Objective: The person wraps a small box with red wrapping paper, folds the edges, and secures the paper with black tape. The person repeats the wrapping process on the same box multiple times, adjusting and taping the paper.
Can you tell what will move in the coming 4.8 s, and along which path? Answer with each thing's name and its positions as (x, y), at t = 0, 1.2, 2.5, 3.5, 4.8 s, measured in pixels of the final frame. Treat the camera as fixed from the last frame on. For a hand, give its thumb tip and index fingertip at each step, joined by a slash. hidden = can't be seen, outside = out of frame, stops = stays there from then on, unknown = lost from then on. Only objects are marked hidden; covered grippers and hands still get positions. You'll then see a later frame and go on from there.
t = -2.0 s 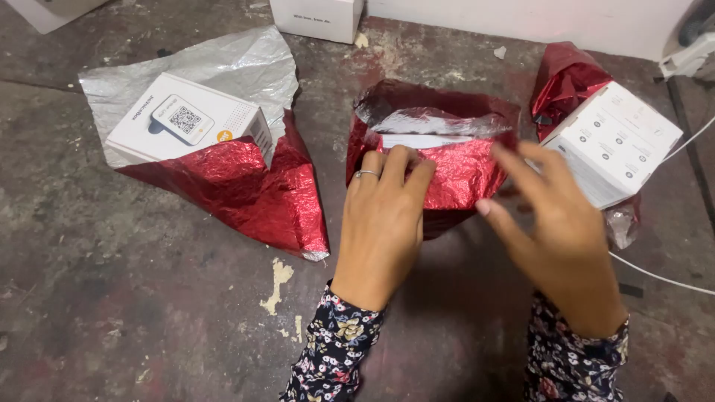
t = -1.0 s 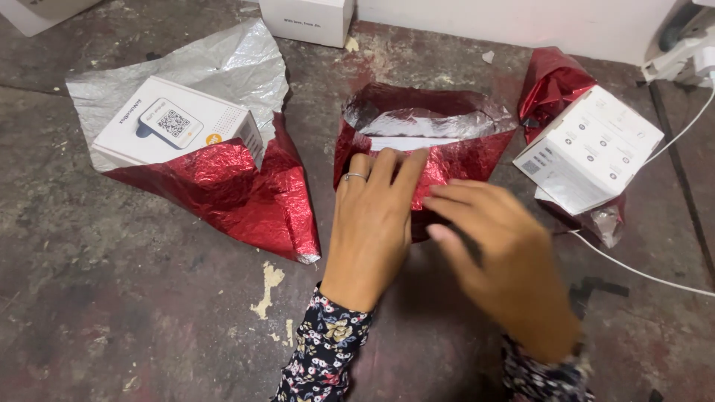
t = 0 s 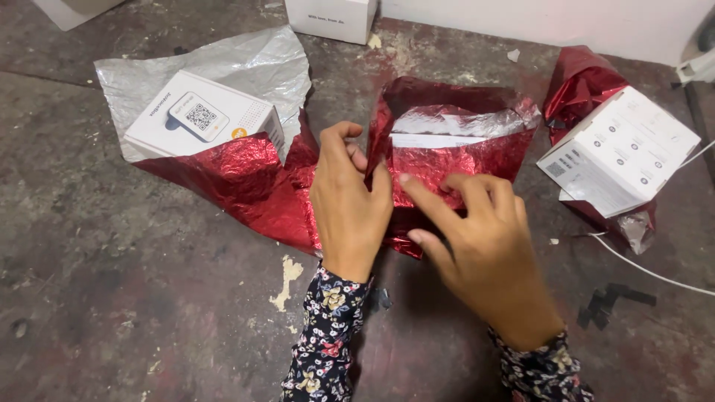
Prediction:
small box in red foil wrapping paper: (449, 168) (449, 166) (443, 165) (429, 162) (428, 162)
left hand: (377, 162)/(355, 128) (395, 187)/(387, 181) (417, 207)/(418, 187) (437, 197)/(430, 143) (435, 204)/(431, 176)
right hand: (413, 235)/(410, 180) (404, 231)/(403, 181) (492, 207)/(501, 150) (464, 191)/(464, 156) (470, 103)/(451, 56)

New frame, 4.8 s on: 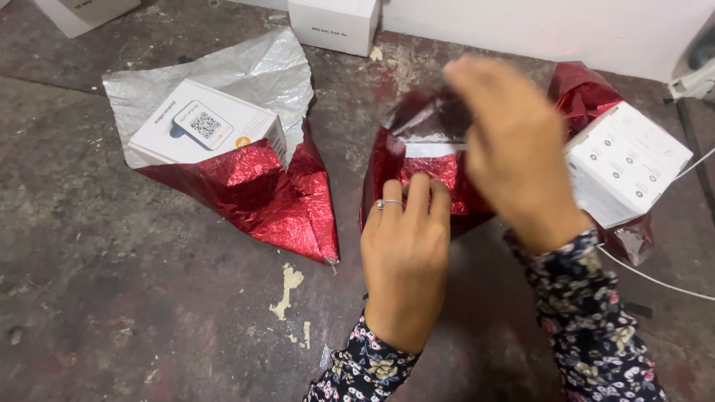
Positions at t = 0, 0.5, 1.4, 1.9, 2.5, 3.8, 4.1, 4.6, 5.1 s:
left hand: (437, 214)/(433, 187) (434, 213)/(430, 185) (439, 210)/(433, 172) (445, 206)/(442, 173) (433, 207)/(428, 171) (389, 179)/(387, 162) (403, 177)/(404, 159) (419, 173)/(415, 160) (428, 172)/(418, 156)
right hand: (471, 118)/(453, 73) (444, 72)/(428, 51) (464, 193)/(477, 164) (463, 192)/(457, 160) (464, 200)/(440, 168) (443, 205)/(438, 172) stops

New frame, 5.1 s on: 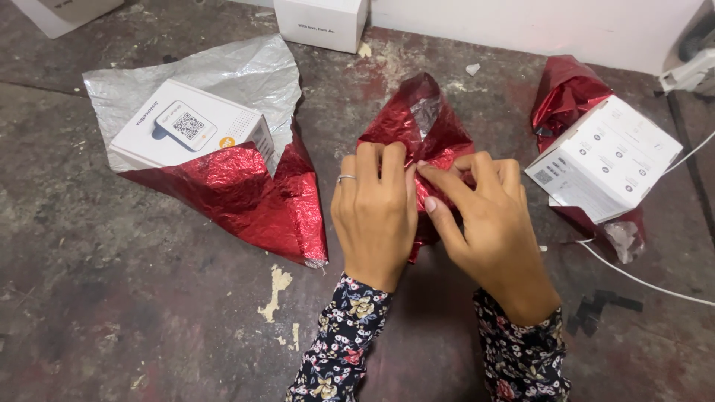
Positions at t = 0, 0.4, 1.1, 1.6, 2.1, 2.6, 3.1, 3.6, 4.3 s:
left hand: (411, 167)/(400, 151) (410, 162)/(405, 164) (394, 176)/(405, 149) (396, 177)/(409, 150) (399, 180)/(411, 147) (419, 191)/(423, 168) (416, 200)/(420, 166) (415, 199)/(420, 163) (405, 214)/(417, 172)
right hand: (430, 202)/(423, 166) (432, 201)/(425, 167) (432, 201)/(428, 169) (435, 206)/(427, 172) (437, 204)/(426, 168) (456, 166)/(494, 104) (421, 109)/(417, 78) (413, 148)/(404, 106) (424, 170)/(401, 149)

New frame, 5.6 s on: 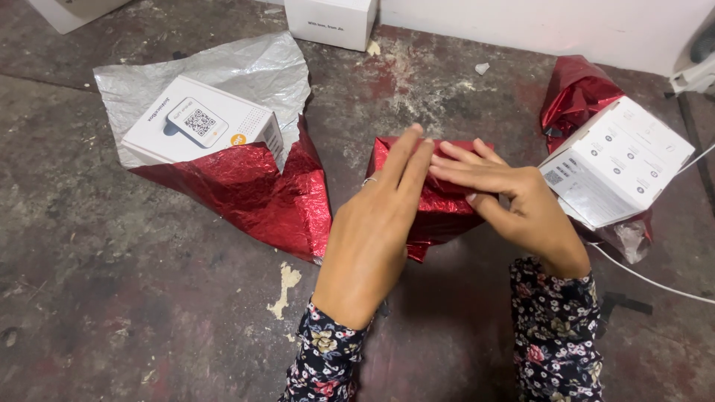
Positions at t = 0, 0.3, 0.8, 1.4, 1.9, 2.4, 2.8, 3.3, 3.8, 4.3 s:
left hand: (389, 214)/(423, 140) (397, 206)/(420, 163) (400, 206)/(419, 177) (418, 209)/(424, 158) (387, 190)/(391, 180) (403, 221)/(405, 177) (378, 211)/(397, 196) (368, 231)/(395, 186) (396, 213)/(399, 191) (422, 223)/(440, 178)
right hand: (469, 199)/(436, 167) (456, 228)/(427, 179) (483, 228)/(495, 131) (463, 228)/(450, 184) (461, 226)/(446, 187) (461, 226)/(445, 190) stops

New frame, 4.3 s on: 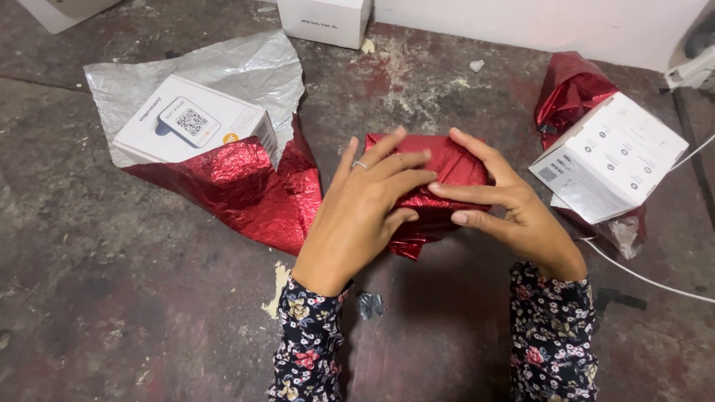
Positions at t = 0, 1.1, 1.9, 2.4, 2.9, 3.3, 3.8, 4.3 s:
black tape strip: (372, 306) (372, 306) (375, 307) (463, 237) (440, 193) stops
black tape strip: (365, 300) (365, 300) (368, 304) (459, 231) (438, 176) stops
left hand: (413, 219)/(431, 173) (414, 213)/(417, 190) (417, 215)/(419, 191) (415, 211)/(420, 186) (436, 213)/(434, 153) (425, 200)/(428, 177) (437, 208)/(430, 184) (437, 206)/(430, 182)
right hand: (453, 222)/(437, 190) (529, 232)/(525, 220) (367, 297)/(366, 292) (483, 224)/(486, 219) (466, 193)/(469, 191) (462, 193)/(466, 190) (465, 192)/(467, 191) (460, 195)/(471, 183)

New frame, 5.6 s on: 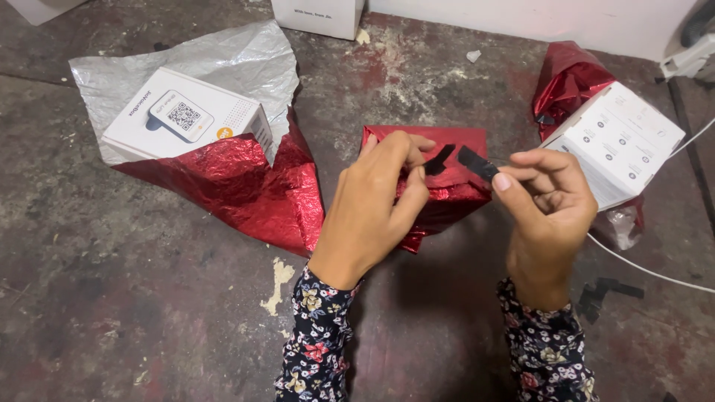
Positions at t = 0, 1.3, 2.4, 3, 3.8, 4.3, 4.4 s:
black tape strip: (477, 164) (454, 174) (437, 187) stops
black tape strip: (439, 159) (429, 143) (431, 144) (479, 173) (620, 152) hidden hidden
left hand: (419, 171)/(414, 162) (412, 153)/(405, 147) (414, 155)/(407, 147) (427, 186)/(425, 167) (425, 179)/(421, 175) stops
right hand: (503, 177)/(521, 158) (472, 184)/(490, 170) (431, 204)/(440, 178) (484, 178)/(487, 176) (597, 191)/(615, 164) (543, 172)/(548, 175) (514, 191)/(519, 187)

